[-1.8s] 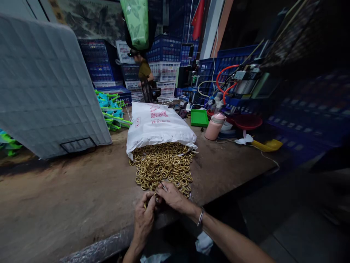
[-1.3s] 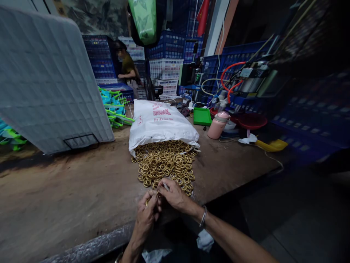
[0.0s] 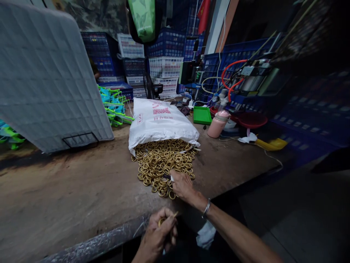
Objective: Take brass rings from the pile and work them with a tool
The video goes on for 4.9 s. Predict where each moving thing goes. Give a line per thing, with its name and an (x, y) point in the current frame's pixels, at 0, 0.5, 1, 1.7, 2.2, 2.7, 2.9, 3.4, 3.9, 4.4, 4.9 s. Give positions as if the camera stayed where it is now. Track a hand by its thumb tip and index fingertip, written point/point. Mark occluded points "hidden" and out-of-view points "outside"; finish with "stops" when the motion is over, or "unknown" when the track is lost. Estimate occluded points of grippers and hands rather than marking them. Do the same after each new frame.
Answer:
small knife with white handle: (171, 178) (164, 175) (170, 177) (188, 224) (193, 218) (190, 215) (190, 208) (176, 219) (179, 201) (172, 200) (177, 198)
handful of brass rings: (163, 221) hidden hidden (178, 228) (182, 228) (179, 220) (178, 217) (170, 216) (170, 223) (166, 228) (164, 204)
left hand: (173, 217)/(172, 225) (171, 224)/(176, 235) (175, 232)/(173, 240) (183, 229)/(182, 238) (188, 231)/(190, 236) (184, 221)/(186, 234) (184, 216)/(185, 225) (172, 219)/(172, 224) (172, 221)/(176, 229) (168, 214)/(169, 217) (167, 204)/(168, 209)
right hand: (176, 182)/(171, 180) (168, 178)/(167, 176) (172, 180)/(170, 177) (183, 227)/(182, 226) (186, 219)/(188, 231) (181, 217)/(184, 222) (182, 208)/(184, 217) (181, 225)/(173, 221) (183, 205)/(177, 200) (180, 201)/(173, 197) (169, 201)/(171, 205)

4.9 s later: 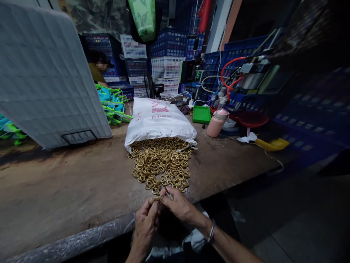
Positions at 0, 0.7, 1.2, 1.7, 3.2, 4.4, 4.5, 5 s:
small knife with white handle: (168, 194) (166, 195) (168, 195) (163, 204) (162, 176) (163, 192) stops
handful of brass rings: (156, 200) (156, 201) (156, 203) (153, 204) (148, 217) (151, 202) stops
left hand: (158, 200)/(160, 205) (157, 202)/(159, 203) (154, 202)/(155, 207) (156, 202)/(155, 206) (150, 201)/(152, 205) (154, 202)/(155, 207) (154, 204)/(155, 205) (152, 200)/(154, 211)
right hand: (160, 197)/(162, 202) (159, 196)/(161, 200) (163, 196)/(161, 199) (169, 209)/(159, 203) (166, 179)/(164, 173) (155, 191)/(157, 198) (153, 195)/(157, 200) (154, 195)/(156, 202)

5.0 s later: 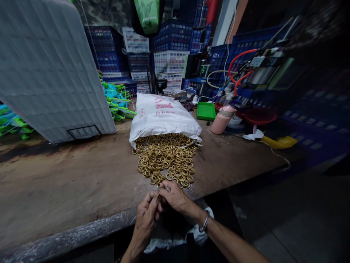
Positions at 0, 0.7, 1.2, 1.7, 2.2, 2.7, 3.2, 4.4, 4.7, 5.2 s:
small knife with white handle: (167, 188) (165, 197) (160, 174) (161, 169) (170, 177) (166, 182) (167, 181) (167, 192) (165, 188) (173, 177)
handful of brass rings: (157, 197) (156, 199) (150, 217) (148, 207) (148, 201) (151, 188) (156, 191) (146, 214) (146, 219) (151, 211)
left hand: (158, 194)/(160, 205) (159, 197)/(159, 203) (153, 200)/(155, 204) (150, 197)/(150, 193) (150, 185)/(151, 187) (160, 187)/(158, 189) (159, 188)/(159, 194) (147, 199)/(150, 200) (147, 201)/(151, 202) (156, 196)/(156, 194)
right hand: (160, 190)/(161, 196) (169, 201)/(162, 198) (162, 176)/(159, 174) (164, 172)/(161, 171) (163, 177)/(166, 184) (160, 184)/(160, 185) (159, 182)/(162, 189) (169, 195)/(166, 185) (168, 192)/(164, 184) (170, 177)/(169, 182)

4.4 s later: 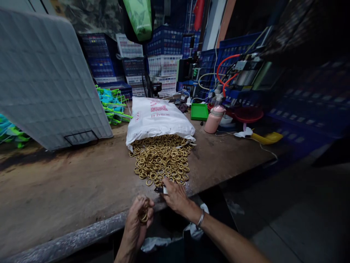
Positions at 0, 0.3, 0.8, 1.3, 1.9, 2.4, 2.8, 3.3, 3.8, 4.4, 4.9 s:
small knife with white handle: (164, 191) (162, 188) (169, 176) (172, 174) (168, 185) (167, 186) (166, 188) (161, 194) (166, 183) (156, 178) (157, 183)
handful of brass rings: (144, 213) (144, 217) (149, 209) (153, 187) (153, 194) (156, 192) (156, 196) (152, 195) (156, 198) (143, 207) (147, 185)
left hand: (144, 198)/(148, 199) (145, 200)/(148, 201) (152, 195)/(153, 193) (159, 183)/(159, 175) (159, 194)/(159, 189) (160, 194)/(159, 198) (156, 194)/(157, 198) (156, 194)/(157, 200) (156, 196)/(160, 203) (142, 192)/(146, 196) (147, 185)/(149, 191)
right hand: (165, 194)/(163, 185) (165, 191)/(161, 183) (166, 177)/(166, 181) (164, 181)/(166, 183) (160, 183)/(162, 188) (161, 185)/(163, 191) (162, 188)/(161, 191) (166, 199)/(157, 195) (170, 188)/(163, 183) (160, 182)/(157, 178) (156, 187)/(152, 183)

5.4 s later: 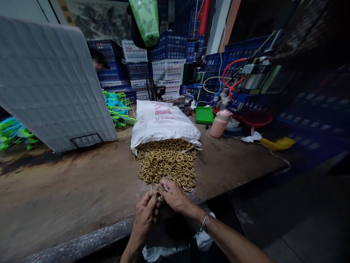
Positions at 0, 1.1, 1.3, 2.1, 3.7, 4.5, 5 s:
small knife with white handle: (165, 188) (162, 199) (161, 200) (155, 186) (159, 188) (161, 193) (161, 194)
handful of brass rings: (156, 195) (151, 205) (151, 204) (139, 217) hidden (151, 201) (150, 199)
left hand: (157, 194)/(158, 198) (151, 200)/(152, 205) (153, 201)/(153, 205) (140, 201)/(144, 204) unknown
right hand: (158, 187)/(161, 193) (165, 202)/(159, 202) (165, 205)/(158, 204) (156, 189)/(156, 184) (153, 190)/(154, 198) (154, 191)/(154, 197) (161, 196)/(156, 196)

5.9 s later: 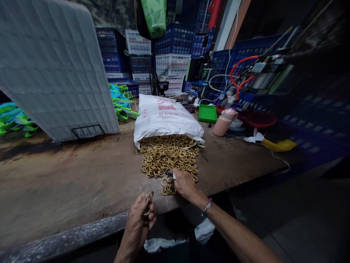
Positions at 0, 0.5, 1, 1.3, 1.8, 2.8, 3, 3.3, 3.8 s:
small knife with white handle: (173, 175) (164, 179) (164, 177) (163, 182) (164, 181) (163, 188) (163, 188) (174, 177) (166, 190)
handful of brass rings: (147, 207) (143, 209) (150, 202) (154, 187) (149, 194) (152, 191) (152, 192) (147, 201) (139, 204)
left hand: (149, 197)/(150, 202) (143, 196)/(147, 193) (152, 188)/(153, 189) (154, 185)/(156, 187) (158, 186)/(159, 190) (158, 185)/(157, 191) (158, 187)/(157, 194) (149, 188)/(151, 194) (141, 189)/(145, 187)
right hand: (176, 179)/(172, 178) (166, 183)/(165, 179) (166, 180)/(164, 178) (160, 182)/(160, 182) (157, 180)/(160, 186) (168, 191)/(161, 189) (169, 188)/(162, 185) (178, 181)/(172, 177) (167, 194)/(166, 188)

